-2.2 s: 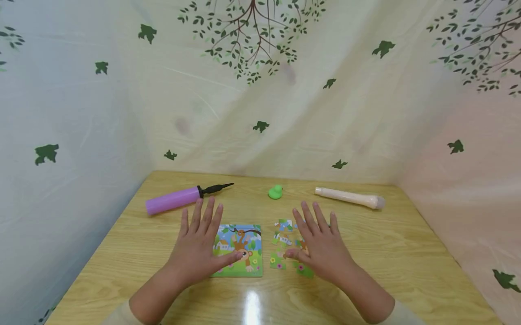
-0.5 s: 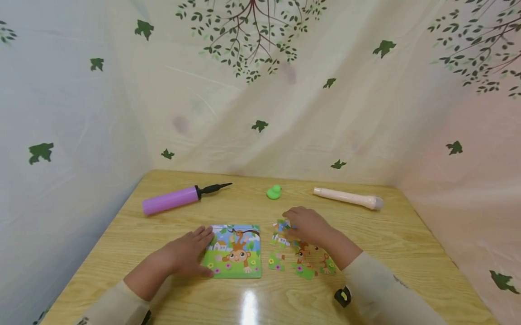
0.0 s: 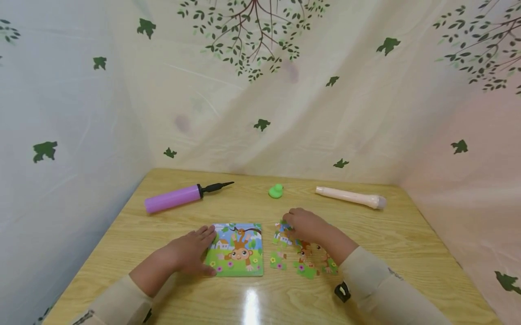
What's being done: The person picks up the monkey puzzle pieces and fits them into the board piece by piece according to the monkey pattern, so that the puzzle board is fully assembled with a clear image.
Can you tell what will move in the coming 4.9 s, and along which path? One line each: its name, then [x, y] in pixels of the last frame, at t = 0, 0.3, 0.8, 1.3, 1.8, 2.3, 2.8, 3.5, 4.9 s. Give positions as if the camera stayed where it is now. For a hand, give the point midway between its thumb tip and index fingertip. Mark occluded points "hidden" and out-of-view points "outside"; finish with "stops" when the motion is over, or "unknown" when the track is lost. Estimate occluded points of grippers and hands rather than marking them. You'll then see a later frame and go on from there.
sky and leaves corner puzzle piece: [283, 226] [275, 222] [241, 226] [244, 224] [242, 229] [232, 230] [225, 229] stops
right hand: [286, 228] [277, 225] [246, 228] [249, 224] [250, 234] [239, 237] [234, 229] [231, 228] [305, 224]

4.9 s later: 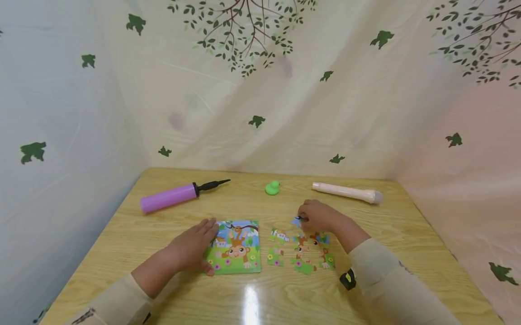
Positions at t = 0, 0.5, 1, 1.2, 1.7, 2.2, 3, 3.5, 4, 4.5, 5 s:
branch and monkey tail puzzle piece: [299, 221] [295, 222] [274, 220] [256, 223] [231, 228] [229, 228] [230, 228] [231, 228] [232, 228] stops
right hand: [301, 221] [296, 223] [275, 218] [257, 220] [233, 225] [231, 227] [231, 228] [231, 227] [232, 228] [263, 212] [316, 217]

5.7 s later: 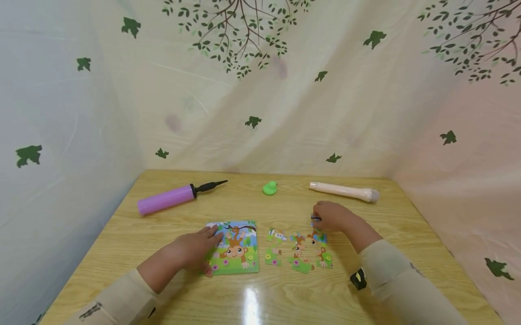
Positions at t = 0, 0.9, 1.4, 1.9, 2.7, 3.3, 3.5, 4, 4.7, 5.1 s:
sky and branch corner puzzle piece: [317, 220] [262, 221] [245, 227] [244, 228] [244, 229] [245, 229] [247, 228] [247, 228] [247, 228] hidden
little house puzzle piece: [278, 236] hidden hidden hidden hidden hidden hidden [275, 234] [262, 229] [222, 238]
right hand: [316, 222] [262, 223] [245, 232] [243, 232] [243, 233] [245, 233] [247, 231] [279, 236] [271, 233] [234, 241]

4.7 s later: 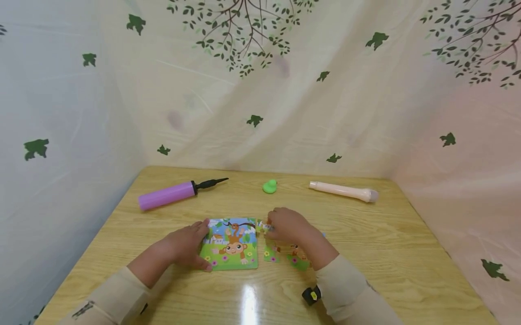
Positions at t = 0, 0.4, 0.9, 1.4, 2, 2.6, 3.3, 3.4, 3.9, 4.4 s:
little house puzzle piece: [262, 227] [223, 234] [216, 240] stops
right hand: [271, 231] [235, 238] [222, 244] [221, 245] [221, 243] [221, 244] [221, 243] [221, 244] [223, 244] [274, 221]

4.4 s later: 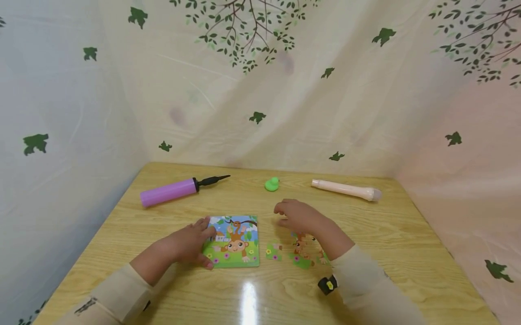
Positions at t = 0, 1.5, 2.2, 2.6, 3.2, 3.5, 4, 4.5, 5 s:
monkey face puzzle piece: [299, 239] [266, 231] [233, 239] stops
right hand: [276, 220] [265, 231] [234, 240] [231, 242] [233, 239] [232, 241] [261, 225] [308, 225] [315, 235]

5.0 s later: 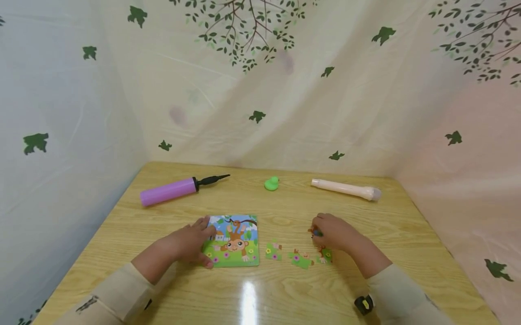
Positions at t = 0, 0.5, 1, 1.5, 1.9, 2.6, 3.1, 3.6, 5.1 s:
monkey ear and tree puzzle piece: [316, 233] [309, 230] [260, 229] [242, 235] [243, 236] [248, 236] [248, 236] [248, 236] hidden
grass and flowers corner puzzle piece: [274, 252] [274, 252] [274, 252] [274, 252] [274, 252] [274, 252] [271, 252] [269, 249] [213, 255]
right hand: [315, 235] [309, 231] [262, 231] [239, 242] [242, 243] [255, 235] [278, 255] [275, 250] [219, 255]

